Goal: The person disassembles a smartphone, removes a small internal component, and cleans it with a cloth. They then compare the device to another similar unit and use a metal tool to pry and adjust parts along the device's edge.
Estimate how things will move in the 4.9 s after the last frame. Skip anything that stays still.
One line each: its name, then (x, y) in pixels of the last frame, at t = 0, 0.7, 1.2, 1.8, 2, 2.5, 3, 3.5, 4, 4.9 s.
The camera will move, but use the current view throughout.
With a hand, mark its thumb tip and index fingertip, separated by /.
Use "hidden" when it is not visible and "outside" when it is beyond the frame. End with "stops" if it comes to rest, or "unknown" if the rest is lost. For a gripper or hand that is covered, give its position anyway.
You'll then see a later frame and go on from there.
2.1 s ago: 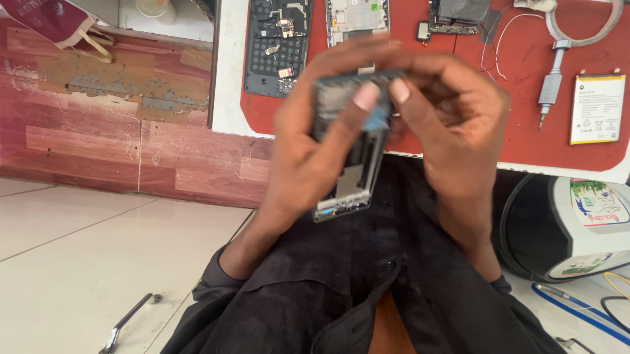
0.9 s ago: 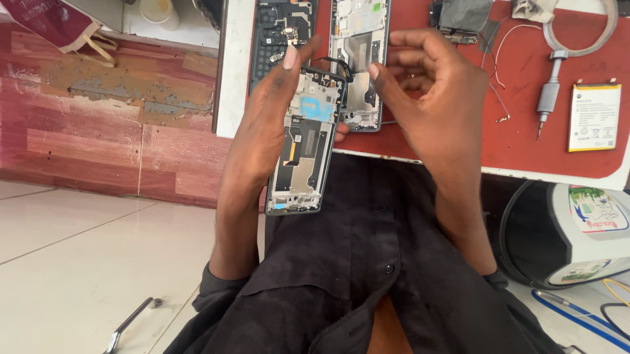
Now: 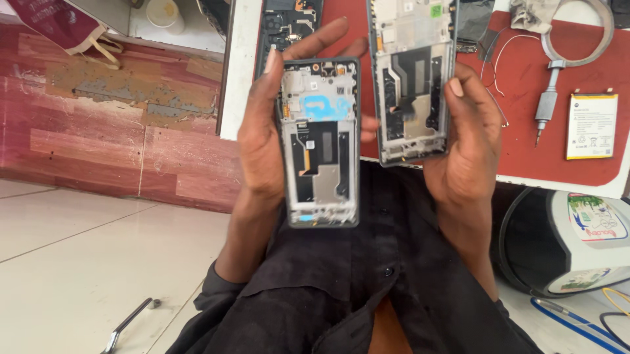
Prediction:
phone frame with blue thermal paste: (320, 143) (326, 135) (332, 137) (340, 137) (344, 137) (339, 127) (340, 127) (351, 120) (355, 118) (351, 125)
phone frame with green sticker: (413, 71) (410, 105) (409, 118) (421, 120) (424, 122) (426, 112) (421, 112) (423, 117) (429, 120) (448, 148)
left hand: (264, 59)/(334, 35) (272, 62)/(336, 43) (278, 59)/(351, 49) (291, 58)/(364, 54) (299, 52)/(371, 54) (290, 45)/(358, 45) (292, 42)/(353, 54) (312, 62)/(335, 37) (332, 74)/(346, 50) (311, 87)/(317, 55)
right hand: (455, 84)/(434, 78) (449, 120)/(432, 105) (448, 132)/(430, 119) (456, 134)/(435, 111) (460, 134)/(437, 114) (491, 125)/(440, 107) (505, 127)/(446, 118) (510, 127)/(446, 114) (512, 133)/(458, 118) (480, 157)/(475, 133)

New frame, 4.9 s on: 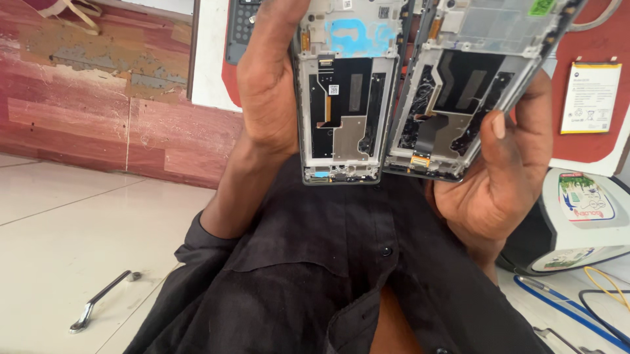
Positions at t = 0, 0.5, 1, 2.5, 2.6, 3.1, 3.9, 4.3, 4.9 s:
phone frame with blue thermal paste: (349, 79) (352, 89) (294, 70) (247, 65) (242, 66) (258, 71) (310, 78) (334, 90) (339, 81)
phone frame with green sticker: (472, 79) (476, 63) (364, 55) (341, 67) stops
metal tweezers: hidden hidden hidden (420, 99) (417, 101) (455, 92) (477, 56) (467, 163) (402, 222)
curved black flex cable: hidden (399, 96) (399, 96) (399, 96) (399, 96) (460, 95) (465, 91) stops
left hand: (304, 30)/outside (352, 59)/(351, 2) (257, 36)/outside (100, 33)/(145, 31) (94, 30)/(139, 34) (126, 23)/(172, 8) (202, 20)/(311, 32) (278, 133)/(235, 27) (298, 135)/(276, 34)
right hand: (497, 112)/(491, 86) (542, 75)/(519, 43) (410, 50)/(421, 0) (402, 121)/(405, 103) (408, 117)/(413, 108) (472, 103)/(476, 103) (491, 51)/(495, 48) (487, 149)/(483, 152) (413, 206)/(418, 188)

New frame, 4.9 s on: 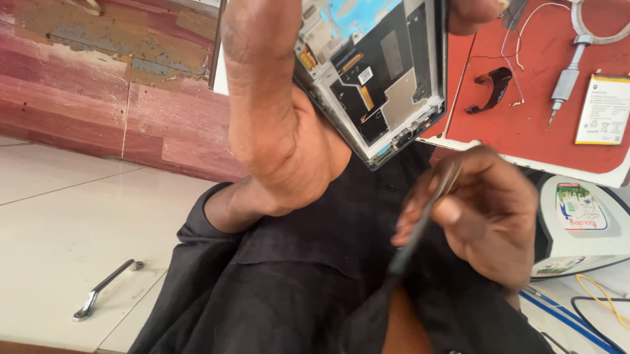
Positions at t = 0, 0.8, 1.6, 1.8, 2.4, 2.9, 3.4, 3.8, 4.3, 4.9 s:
phone frame with blue thermal paste: (374, 64) (367, 44) (386, 40) (411, 83) (335, 39) (278, 186) (383, 217) (344, 221) (326, 211) (340, 213)
metal tweezers: (425, 216) (427, 173) (416, 163) (425, 152) (430, 94) (421, 161) (413, 156) (424, 155) (428, 154) (422, 149)
left hand: (322, 121)/(316, 5) (383, 136)/(402, 21) (417, 128)/(422, 32) (400, 119)/(393, 32) (414, 107)/(396, 44) (395, 128)/(376, 72) (466, 201)/(441, 137) (392, 272)/(373, 106) (378, 225)/(343, 134) (388, 159)/(353, 132)
right hand: (437, 201)/(442, 183) (401, 163)/(412, 143) (398, 167)/(396, 142) (412, 155)/(421, 134) (440, 98)/(456, 95) (411, 161)/(428, 151) (405, 177)/(423, 136) (404, 147)/(417, 127) (410, 146)/(431, 126) (402, 143)/(419, 122)

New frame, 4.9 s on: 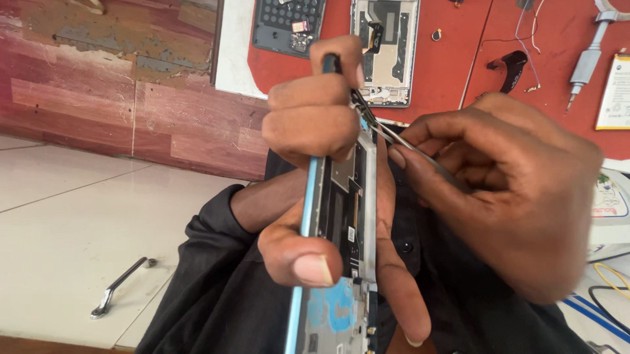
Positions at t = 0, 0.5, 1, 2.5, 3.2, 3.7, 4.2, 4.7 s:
phone frame with blue thermal paste: (337, 226) (342, 234) (351, 234) (334, 212) (324, 225) (326, 230) (338, 235) (331, 232)
metal tweezers: (421, 157) (418, 156) (426, 152) (413, 152) (431, 142) (418, 144) stops
left hand: (385, 170)/(349, 140) (357, 152)/(355, 147) (395, 125)/(352, 145) (431, 313)/(338, 173) (398, 215)/(353, 156) (382, 159)/(350, 143) (385, 173)/(358, 156) (425, 323)/(318, 232)
right hand: (401, 150)/(419, 127) (408, 158)/(418, 138) (415, 164)/(425, 136) (398, 143)/(418, 122) (415, 138)/(434, 122) (417, 145)/(431, 134) (415, 147)/(428, 135) (413, 146)/(431, 130)

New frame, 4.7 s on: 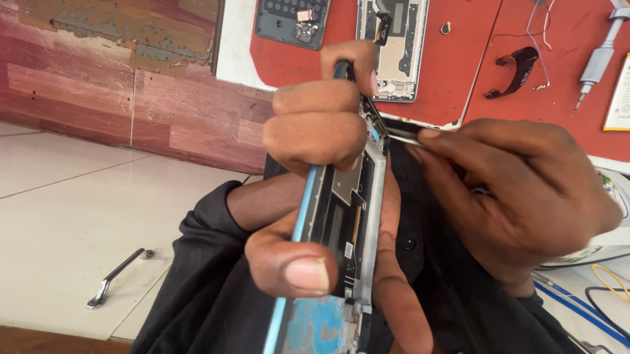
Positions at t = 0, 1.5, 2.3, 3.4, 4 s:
phone frame with blue thermal paste: (337, 236) (358, 242) (354, 247) (340, 228) (359, 239)
metal tweezers: (428, 146) (419, 159) (435, 162) (416, 138) (435, 158)
left hand: (434, 333)/(324, 237) (357, 322)/(437, 317) (341, 320)/(414, 299) (418, 288)/(334, 192) (451, 303)/(359, 267)
right hand: (420, 145)/(440, 129) (406, 153)/(421, 132) (416, 161)/(431, 138) (413, 136)/(423, 124) (411, 155)/(425, 133)

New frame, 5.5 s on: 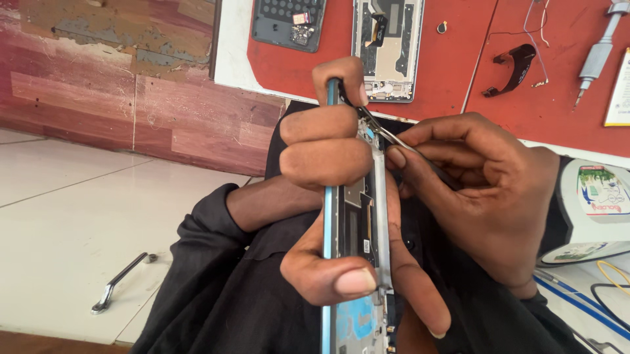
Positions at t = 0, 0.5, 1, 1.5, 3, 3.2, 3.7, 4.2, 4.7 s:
phone frame with blue thermal paste: (356, 236) (348, 246) (352, 250) (345, 250) (344, 242) (345, 239) (315, 236) (340, 247) (336, 242)
metal tweezers: (415, 155) (415, 157) (419, 162) (424, 162) (409, 149) (407, 145) (429, 149) (408, 146) (407, 142)
left hand: (384, 270)/(378, 276) (323, 163)/(322, 135) (329, 107)/(307, 118) (336, 126)/(316, 133) (394, 176)/(338, 146) (448, 167)/(364, 130) (380, 256)/(355, 137) (377, 228)/(396, 129) (388, 204)/(387, 128)
right hand: (400, 153)/(410, 133) (400, 153)/(413, 133) (408, 160)/(418, 139) (407, 162)/(419, 141) (397, 146)/(423, 127) (403, 149)/(422, 127) (412, 145)/(432, 129) (395, 135)/(423, 127) (400, 130)/(421, 126)

